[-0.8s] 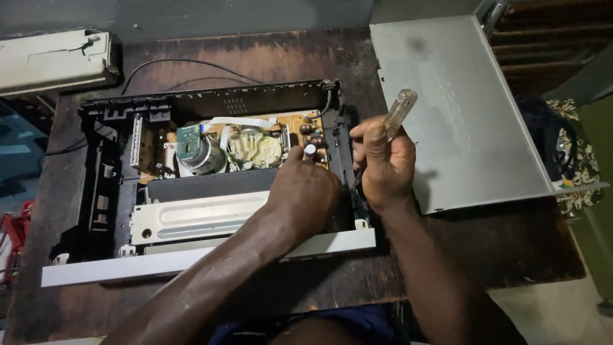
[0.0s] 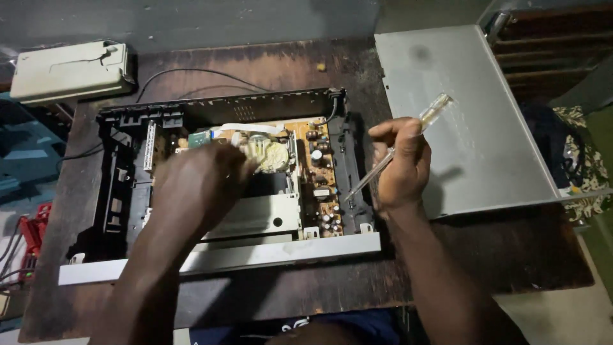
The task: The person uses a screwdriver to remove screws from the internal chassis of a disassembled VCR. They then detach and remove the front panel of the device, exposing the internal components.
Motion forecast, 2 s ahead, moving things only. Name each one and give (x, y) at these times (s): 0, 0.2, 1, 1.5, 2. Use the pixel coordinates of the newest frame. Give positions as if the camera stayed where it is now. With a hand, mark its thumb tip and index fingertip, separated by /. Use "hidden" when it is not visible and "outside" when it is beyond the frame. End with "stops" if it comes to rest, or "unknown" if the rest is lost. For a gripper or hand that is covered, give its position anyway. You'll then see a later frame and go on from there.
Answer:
clear-handled screwdriver: (400, 145) (397, 142) (383, 140) (367, 148) (353, 162)
left hand: (257, 160)/(235, 175) (242, 219)/(232, 179) (194, 231)/(170, 180) (195, 248)/(183, 191) (195, 249)/(185, 205)
right hand: (414, 126)/(373, 136) (406, 127)/(374, 137) (380, 125)/(361, 141) (360, 134)/(353, 145) (327, 162)/(331, 170)

